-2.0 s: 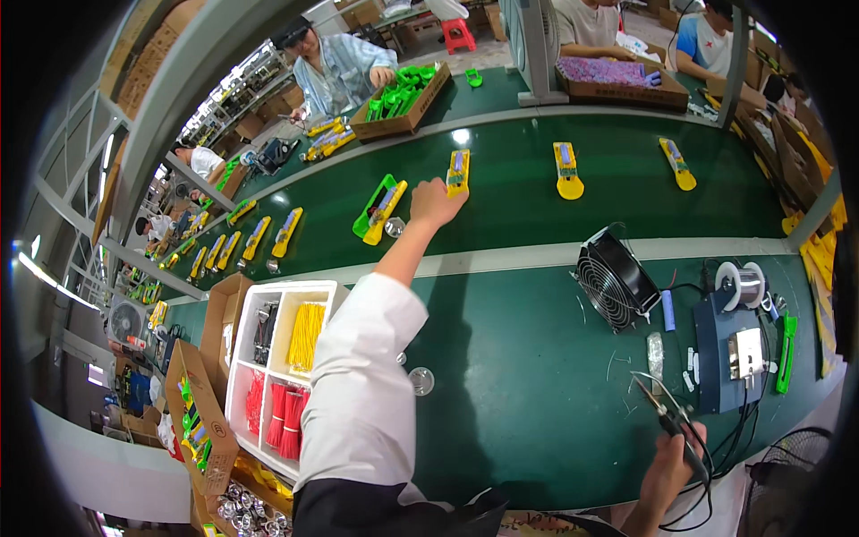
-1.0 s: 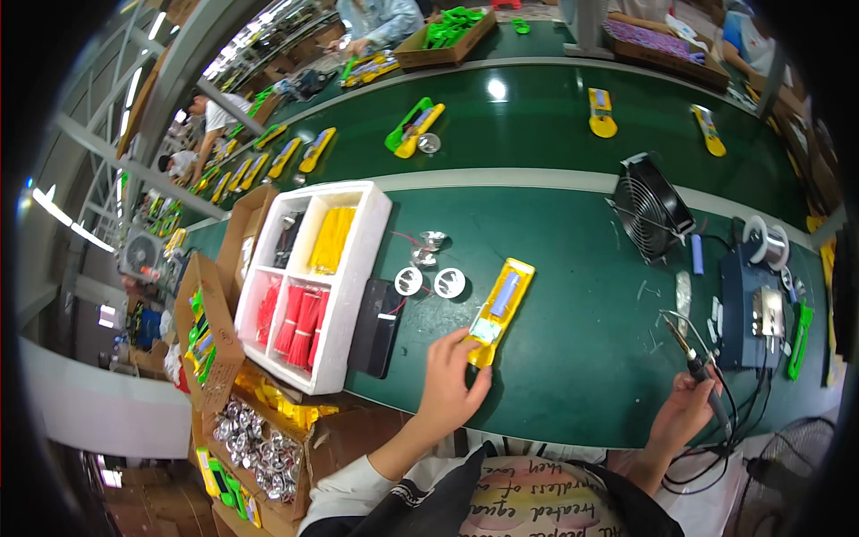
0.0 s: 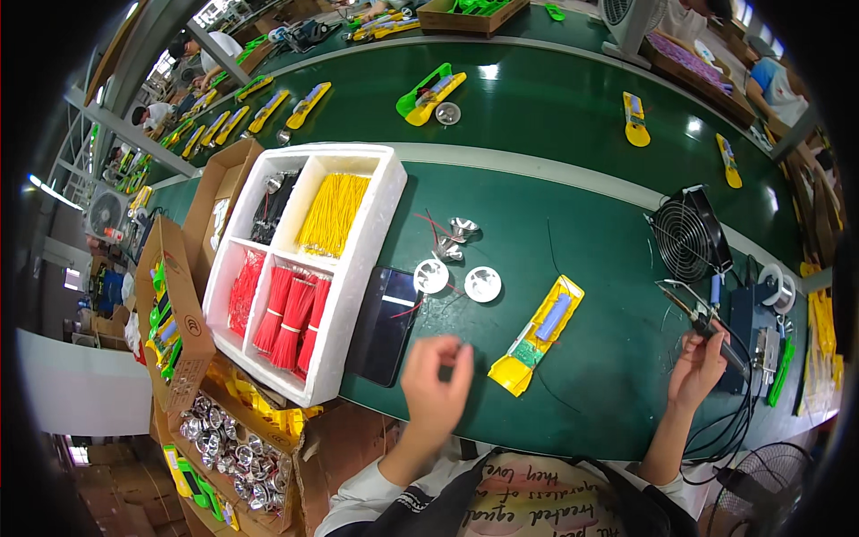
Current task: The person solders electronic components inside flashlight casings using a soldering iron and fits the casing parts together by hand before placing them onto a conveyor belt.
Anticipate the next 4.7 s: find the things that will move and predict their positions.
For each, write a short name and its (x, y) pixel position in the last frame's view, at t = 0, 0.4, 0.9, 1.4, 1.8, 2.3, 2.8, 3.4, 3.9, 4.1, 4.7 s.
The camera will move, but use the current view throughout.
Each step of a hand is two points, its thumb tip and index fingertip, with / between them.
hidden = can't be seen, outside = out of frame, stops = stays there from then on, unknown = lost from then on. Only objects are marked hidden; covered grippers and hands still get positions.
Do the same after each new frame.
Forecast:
soldering iron: (706, 328) (695, 331) (678, 338) (679, 343) (636, 423) (604, 397) (602, 397) (601, 400) (641, 407) (643, 403) (651, 392)
silver reflector cup with wires: (482, 283) (473, 292) (470, 323) (467, 353) (464, 374) (471, 377) (471, 377) (471, 379) (469, 378) (469, 378) (477, 369)
left hand: (471, 352)/(462, 342) (442, 309)/(440, 303) (471, 371)/(471, 366) (492, 374)/(490, 368) (503, 378)/(498, 373) (509, 379)/(504, 372) (507, 379)/(503, 372) (502, 382)/(501, 373) (499, 383)/(498, 370) (481, 400)/(466, 372) (491, 383)/(489, 379)
right hand: (719, 334)/(712, 318) (708, 333)/(704, 321) (687, 342)/(691, 331) (689, 350)/(692, 336) (640, 429)/(661, 418) (602, 400)/(619, 394) (602, 402)/(619, 394) (597, 408)/(621, 397) (644, 413)/(662, 405) (651, 410)/(665, 403) (657, 395)/(668, 394)

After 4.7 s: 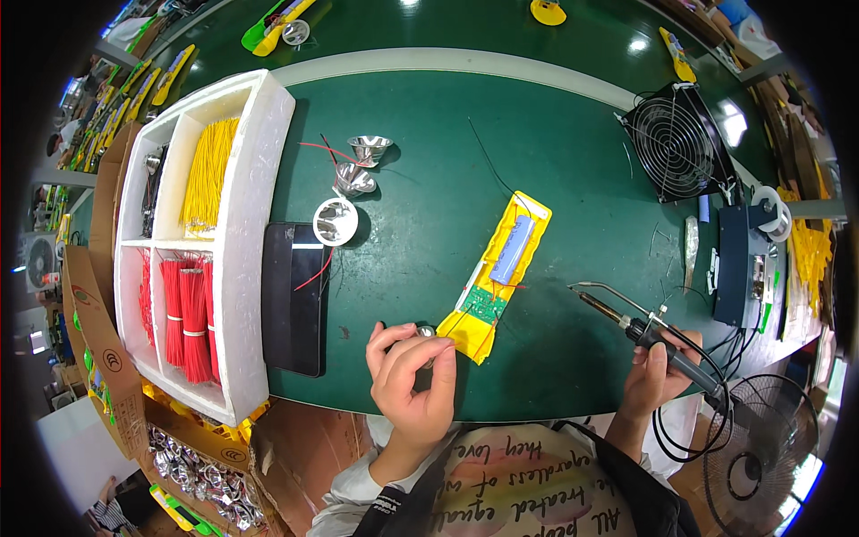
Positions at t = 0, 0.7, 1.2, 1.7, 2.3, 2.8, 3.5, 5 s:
soldering iron: (647, 336) (601, 348) (587, 344) (586, 343) (585, 344) (585, 344) (668, 238) (522, 129)
yellow flashlight casing with battery: (497, 278) (497, 278) (497, 278) (497, 278) (497, 278) (497, 278) (496, 282) (480, 328)
silver reflector cup with wires: (424, 334) (422, 350) (424, 351) (425, 351) (424, 353) (425, 353) hidden hidden
left hand: (446, 348)/(443, 344) (470, 350)/(468, 343) (470, 350)/(467, 343) (471, 350)/(467, 343) (470, 350)/(467, 343) (470, 350)/(466, 344) (469, 336)/(463, 332) (444, 369)/(435, 324)
right hand: (658, 341)/(666, 336) (616, 361)/(633, 338) (599, 354)/(618, 334) (598, 354)/(619, 334) (597, 355)/(615, 333) (600, 357)/(620, 335) (703, 249)/(685, 234) (598, 151)/(604, 167)

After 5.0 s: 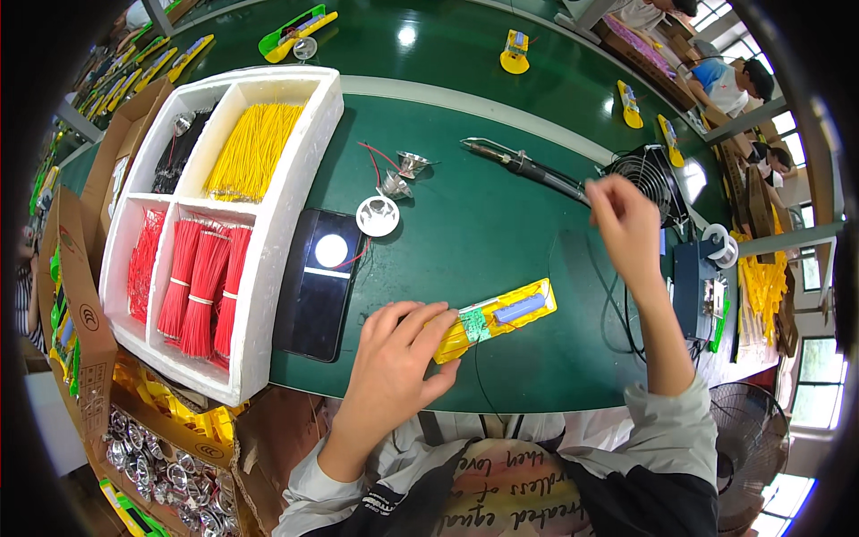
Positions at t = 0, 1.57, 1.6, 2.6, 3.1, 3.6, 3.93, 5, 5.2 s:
yellow flashlight casing with battery: (494, 320) (483, 326) (481, 327) (496, 327) (428, 159) (411, 37) (394, 30) stops
yellow flashlight casing with battery: (515, 51) (515, 51) (515, 51) (515, 51) (515, 51) (515, 51) (504, 35) (525, 276) (525, 276)
silver reflector cup with wires: hidden hidden hidden (392, 368) (338, 259) (360, 87) (370, 47) stops
left hand: (452, 362)/(453, 316) (467, 347)/(460, 313) (466, 348)/(460, 315) (468, 377)/(466, 356) (407, 226)/(370, 168) (412, 46)/(388, 38) (477, 59)/(459, 49) (505, 230)/(502, 207) (516, 173)/(529, 161)
right hand: (587, 192)/(590, 205) (495, 342)/(483, 311) (496, 344)/(483, 313) (505, 357)/(495, 349) (604, 334)/(622, 319) (605, 330)/(616, 324) (604, 328)/(614, 322) (604, 344)/(610, 342) (601, 342)/(606, 340)

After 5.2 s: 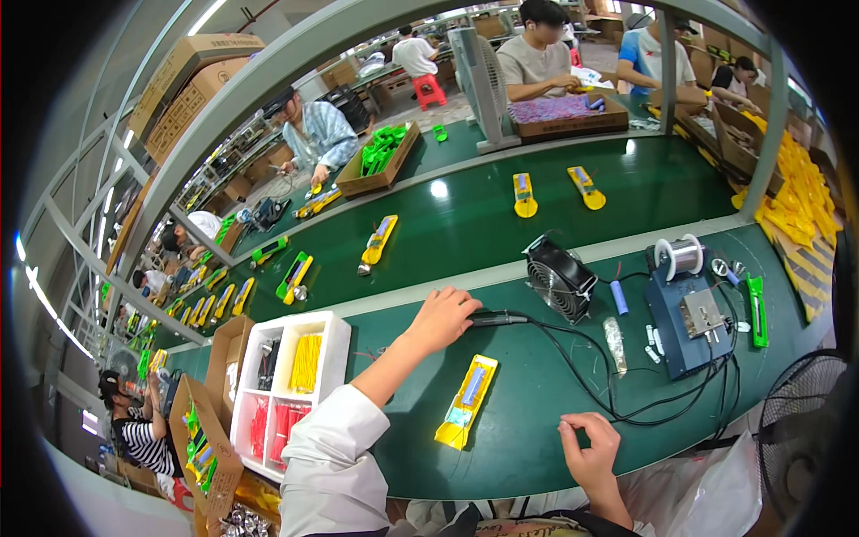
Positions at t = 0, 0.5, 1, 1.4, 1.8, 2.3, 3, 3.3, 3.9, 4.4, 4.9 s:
soldering iron: (483, 318) (497, 298) (592, 350) (646, 361) (639, 381) (629, 374) (625, 367) (621, 370) (630, 367) (630, 353) (626, 381)
yellow flashlight casing with battery: (466, 401) (466, 401) (466, 401) (466, 401) (469, 405) (459, 418) (459, 418) (458, 418) (454, 420) (459, 427) (459, 427)
silver reflector cup with wires: (379, 387) (379, 387) (379, 387) (379, 387) (379, 387) (379, 387) (379, 387) (379, 387) (379, 387) (379, 387) (371, 477)
left hand: (471, 322)/(477, 309) (483, 307)/(501, 298) (604, 392)/(613, 382) (498, 455)/(487, 446) (479, 441)/(475, 422) (472, 456)/(465, 436) (469, 445)/(448, 426) (468, 445)/(448, 427) (464, 451)/(436, 427) (385, 429)/(376, 424) (390, 471)/(384, 468)
right hand: (565, 424)/(569, 421) (556, 402)/(553, 394) (642, 380)/(616, 353) (669, 363)/(652, 351) (658, 376)/(647, 371) (645, 370)/(633, 362) (636, 367)/(629, 354) (633, 369)/(625, 355) (643, 364)/(631, 353) (641, 352)/(635, 338) (629, 381)/(631, 366)

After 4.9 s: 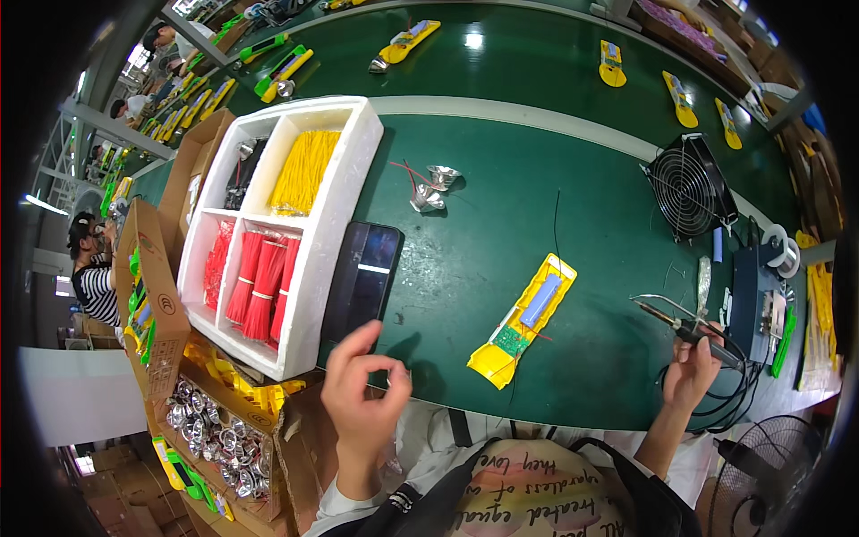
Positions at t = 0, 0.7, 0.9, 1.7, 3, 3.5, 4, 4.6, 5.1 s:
soldering iron: (693, 334) (670, 332) (672, 333) (605, 399) (590, 398) (590, 399) (590, 402) (656, 398) (663, 387)
left hand: (399, 363)/(393, 359) (468, 357)/(463, 354) (467, 359)/(463, 357) (499, 365)/(491, 363) (496, 366)/(490, 368) (495, 365)/(489, 368) (497, 365)/(489, 367) (499, 372)/(494, 363) (493, 373)/(492, 366)
right hand: (702, 339)/(704, 322) (682, 332)/(687, 327) (683, 333)/(687, 328) (606, 413)/(626, 401) (594, 404)/(596, 407) (591, 412)/(613, 400) (591, 412)/(588, 417) (665, 406)/(673, 408) (671, 391)/(678, 390)

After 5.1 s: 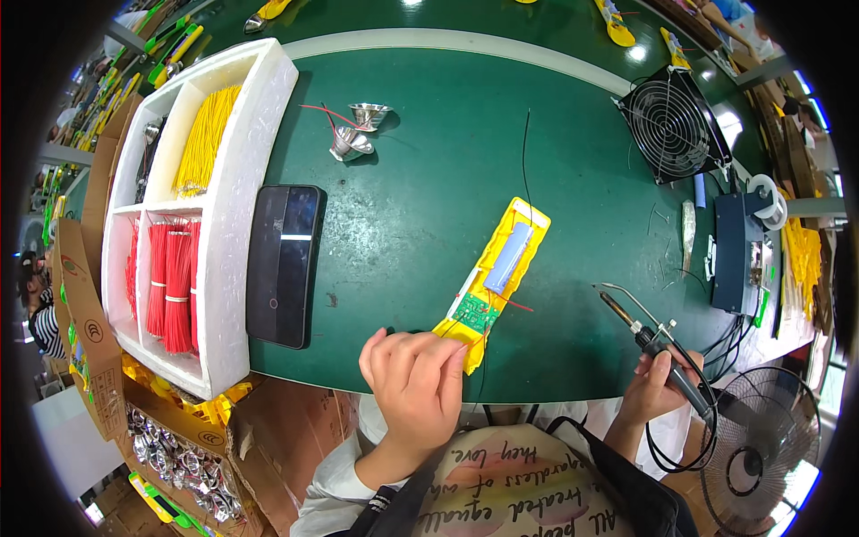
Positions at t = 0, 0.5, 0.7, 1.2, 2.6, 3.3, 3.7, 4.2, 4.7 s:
soldering iron: (655, 346) (632, 386) (589, 401) (573, 384) (602, 385) (664, 326) (668, 318) (665, 324) (687, 331)
yellow flashlight casing with battery: (493, 283) (493, 283) (493, 283) (493, 283) (488, 280) (404, 1) outside outside outside
yellow flashlight casing with battery: outside outside outside outside outside outside outside (537, 1) (550, 254)
left hand: (459, 350)/(456, 343) (463, 349)/(458, 347) (464, 349)/(460, 347) (469, 345)/(464, 348) (459, 338)/(448, 326) (394, 35)/(371, 4) outside (484, 52)/(462, 25) (485, 327)/(478, 288)
right hand: (665, 351)/(670, 349) (644, 400)/(657, 389) (601, 424)/(597, 406) (583, 400)/(579, 394) (611, 404)/(602, 395) (674, 337)/(675, 329) (680, 322)/(657, 321) (676, 336)/(673, 330) (699, 347)/(696, 341)

